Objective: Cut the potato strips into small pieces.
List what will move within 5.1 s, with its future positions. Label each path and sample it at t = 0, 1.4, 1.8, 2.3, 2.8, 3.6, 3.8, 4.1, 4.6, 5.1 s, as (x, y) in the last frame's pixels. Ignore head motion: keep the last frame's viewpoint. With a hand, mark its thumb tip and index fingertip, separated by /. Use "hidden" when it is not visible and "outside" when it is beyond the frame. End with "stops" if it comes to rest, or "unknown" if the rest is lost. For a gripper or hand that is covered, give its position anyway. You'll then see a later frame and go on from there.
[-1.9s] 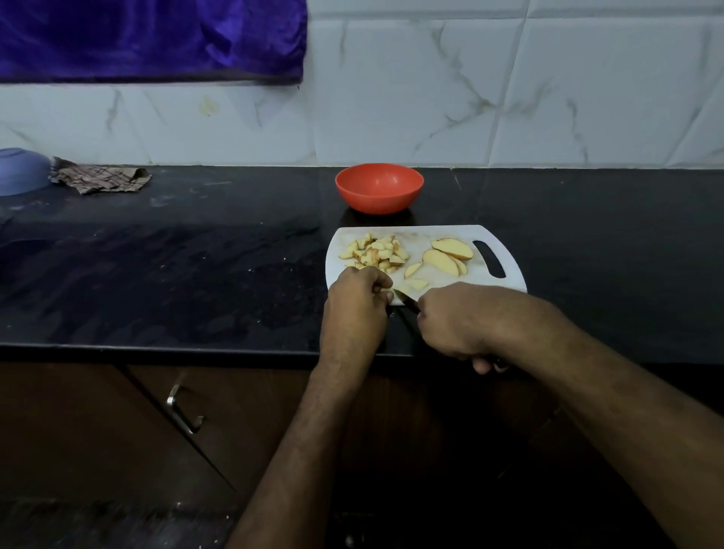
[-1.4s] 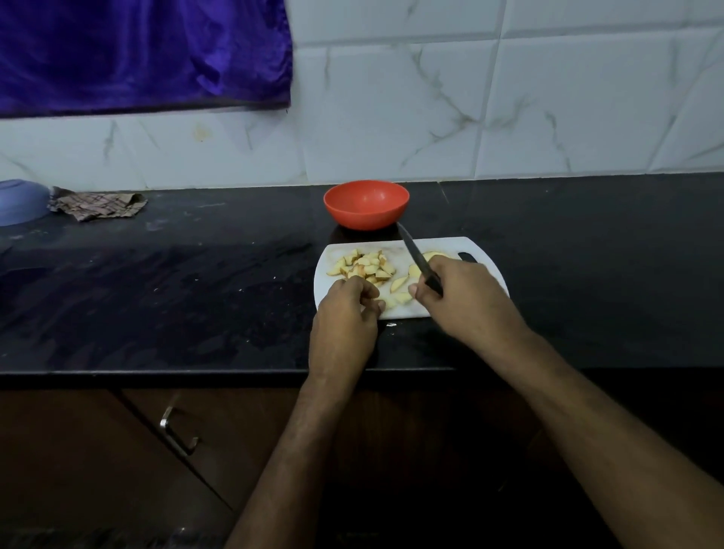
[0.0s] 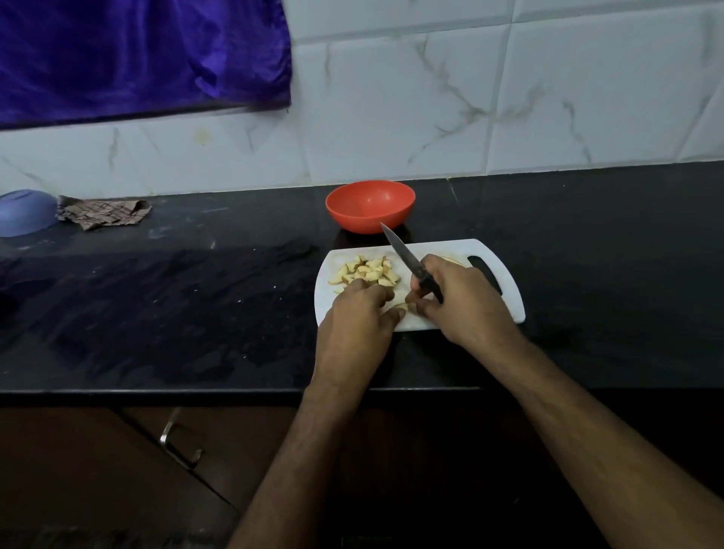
black-handled kitchen knife: (419, 269) (419, 315) (437, 322) (446, 270) (449, 274) (493, 255) (491, 255) (488, 256) (472, 260) (442, 287)
oval potato slice: (429, 283) (429, 283) (429, 283) (429, 283) (429, 283) (439, 289) (432, 288) (423, 293) (415, 315) (420, 317)
left hand: (398, 301)/(390, 290) (393, 299)/(395, 296) (382, 293)/(384, 286) (414, 294)/(407, 296) (370, 256)/(374, 255) (435, 285)/(432, 271) (435, 279)/(441, 269) (419, 288)/(419, 275) (421, 316)/(403, 291) (399, 303)/(397, 285)
right hand: (411, 299)/(419, 289) (430, 319)/(431, 323) (441, 320)/(451, 333) (444, 276)/(462, 292) (447, 275)/(461, 291) (478, 259)/(479, 283) (475, 260)/(476, 282) (473, 259)/(477, 285) (465, 272)/(472, 278) (438, 295)/(438, 300)

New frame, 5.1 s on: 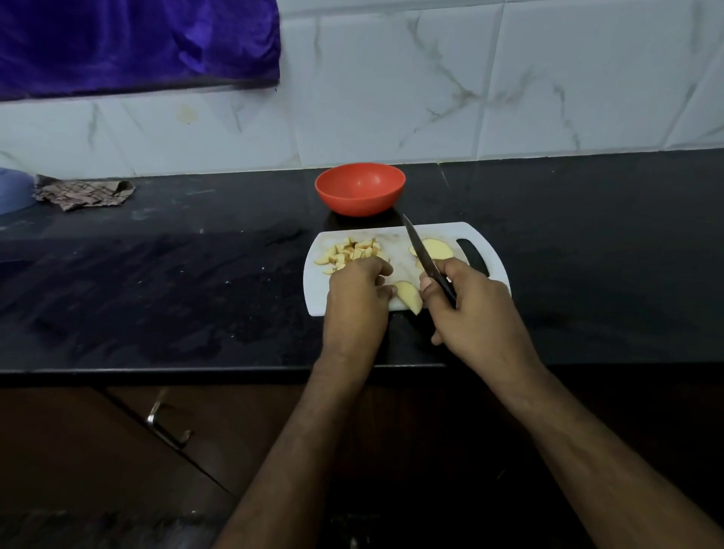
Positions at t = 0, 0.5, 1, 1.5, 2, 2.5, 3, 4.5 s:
black-handled kitchen knife: (430, 266) (419, 262) (428, 284) (418, 288) (414, 283) (408, 278) (429, 304) (418, 299)
oval potato slice: (408, 297) (399, 284) (399, 280) (398, 282) (397, 282) (397, 281) (398, 280) (386, 285)
left hand: (388, 283)/(386, 265) (413, 297)/(393, 260) (411, 289)/(388, 260) (412, 290)/(389, 261) (411, 289)/(388, 261) (408, 291)/(389, 264) (409, 292)/(389, 259) (384, 286)/(386, 270)
right hand: (426, 274)/(426, 279) (416, 264)/(415, 280) (431, 285)/(445, 309) (422, 293)/(435, 307) (419, 287)/(425, 296) (416, 293)/(421, 294) (433, 319)/(444, 332) (421, 303)/(438, 323)

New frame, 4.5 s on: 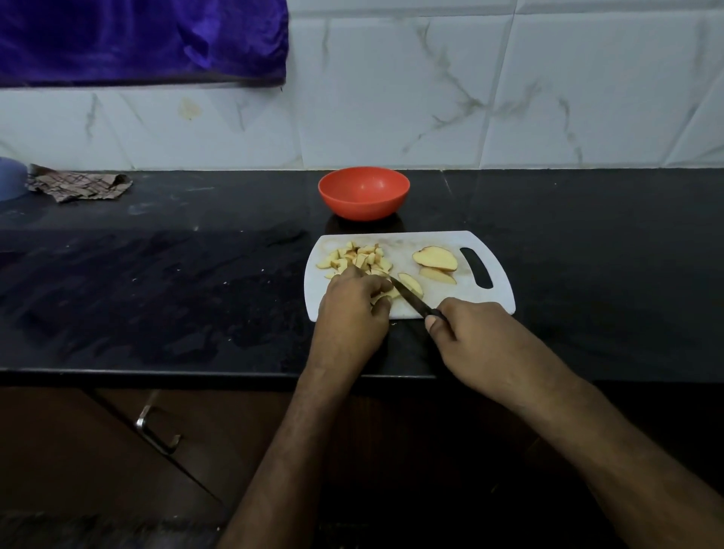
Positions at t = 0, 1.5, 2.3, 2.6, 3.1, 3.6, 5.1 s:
black-handled kitchen knife: (423, 308) (415, 310) (402, 310) (402, 312) (417, 290) (425, 268) (455, 252)
oval potato slice: (390, 292) (377, 293) (376, 296) (376, 297) (375, 292) hidden hidden
narrow potato strip: (411, 284) (411, 284) (411, 284) (411, 284) (411, 284) (411, 284) (424, 291)
left hand: (387, 293)/(389, 277) (382, 296)/(369, 274) (366, 290)/(370, 286) (365, 292)/(368, 288) (376, 289)/(367, 273) (414, 284)/(394, 276) (420, 284)/(415, 282)
right hand: (426, 313)/(442, 334) (418, 316)/(434, 337) (406, 312)/(421, 316) (405, 319)/(419, 326) (418, 296)/(438, 321) (428, 277)/(445, 297) (453, 259)/(455, 291)

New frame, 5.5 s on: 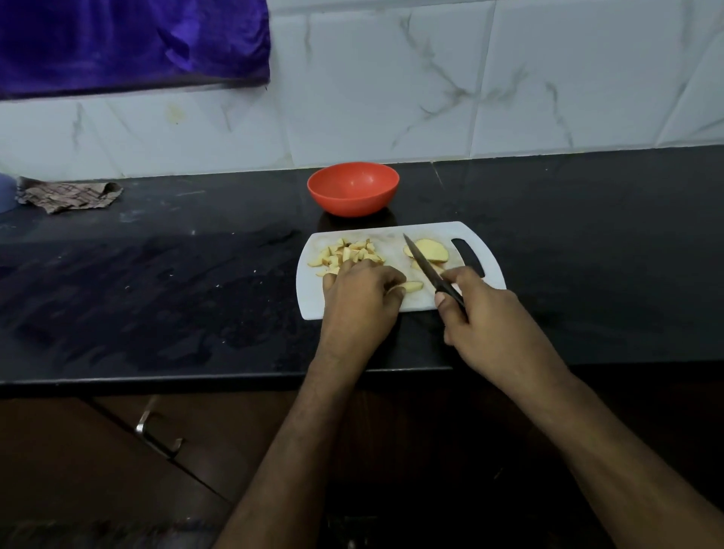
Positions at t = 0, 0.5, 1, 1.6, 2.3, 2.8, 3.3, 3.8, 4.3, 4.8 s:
black-handled kitchen knife: (437, 280) (432, 304) (431, 304) (427, 299) (413, 307) (413, 309) (432, 267) (427, 264) (429, 257) (478, 237)
narrow potato strip: (408, 288) (406, 287) (409, 286) (393, 287) (392, 291) (394, 290) (396, 288) hidden hidden hidden
left hand: (403, 280)/(404, 270) (402, 280)/(403, 273) (401, 280)/(402, 277) (396, 287)/(387, 270) (385, 288)/(389, 281) (382, 287)/(385, 285) (412, 285)/(390, 267) (397, 277)/(394, 267) (370, 239)/(375, 243) (436, 270)/(448, 264)
right hand: (437, 290)/(438, 285) (433, 307)/(451, 327) (433, 310)/(448, 322) (430, 300)/(451, 321) (417, 309)/(434, 329) (414, 313)/(432, 329) (433, 272)/(449, 292) (429, 270)/(449, 286) (435, 265)/(454, 286) (480, 239)/(467, 271)

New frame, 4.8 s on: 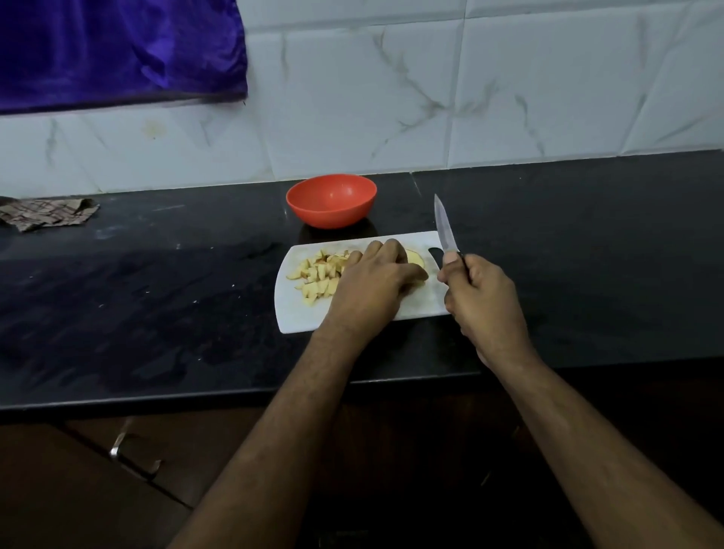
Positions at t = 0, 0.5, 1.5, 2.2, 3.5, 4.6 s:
black-handled kitchen knife: (450, 247) (447, 248) (419, 297) (407, 300) (424, 307) (408, 306)
potato slice with brown skin: (400, 282) (404, 285) (385, 297) stops
left hand: (412, 280)/(424, 273) (400, 277)/(403, 274) (396, 301)/(399, 275) (389, 296)/(385, 285) (384, 291)/(389, 283) (387, 297)/(384, 277)
right hand: (451, 249)/(442, 280) (447, 249)/(442, 282) (422, 303)/(413, 299) (406, 306)/(413, 313) (425, 314)/(425, 315) (415, 301)/(415, 319)

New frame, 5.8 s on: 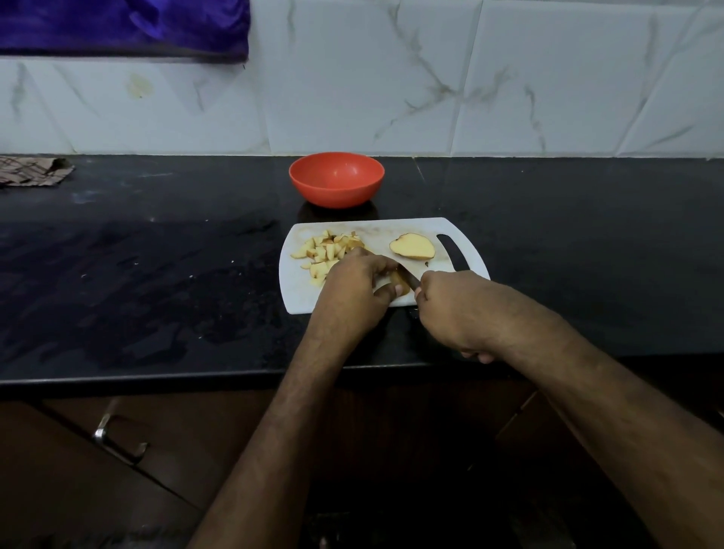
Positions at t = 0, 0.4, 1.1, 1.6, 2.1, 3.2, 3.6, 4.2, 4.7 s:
black-handled kitchen knife: (414, 283) (407, 281) (429, 314) (421, 292) (418, 286) (418, 290) (409, 285) (422, 298) (405, 295)
potato slice with brown skin: (399, 281) (396, 280) (397, 279) (393, 282) (380, 276) (381, 276) (381, 277) (377, 277) (374, 280)
left hand: (399, 282)/(397, 257) (399, 281)/(397, 256) (400, 280)/(394, 264) (400, 286)/(400, 267) (375, 278)/(381, 266) (377, 270)/(379, 265) (377, 271)/(378, 268) (382, 276)/(370, 260) (364, 275)/(369, 268)
right hand: (429, 296)/(429, 303) (420, 299)/(421, 294) (438, 335)/(448, 344) (427, 297)/(434, 311) (417, 285)/(427, 303) (416, 289)/(436, 308) (410, 284)/(433, 306) (424, 298)/(445, 320) (402, 293)/(424, 316)

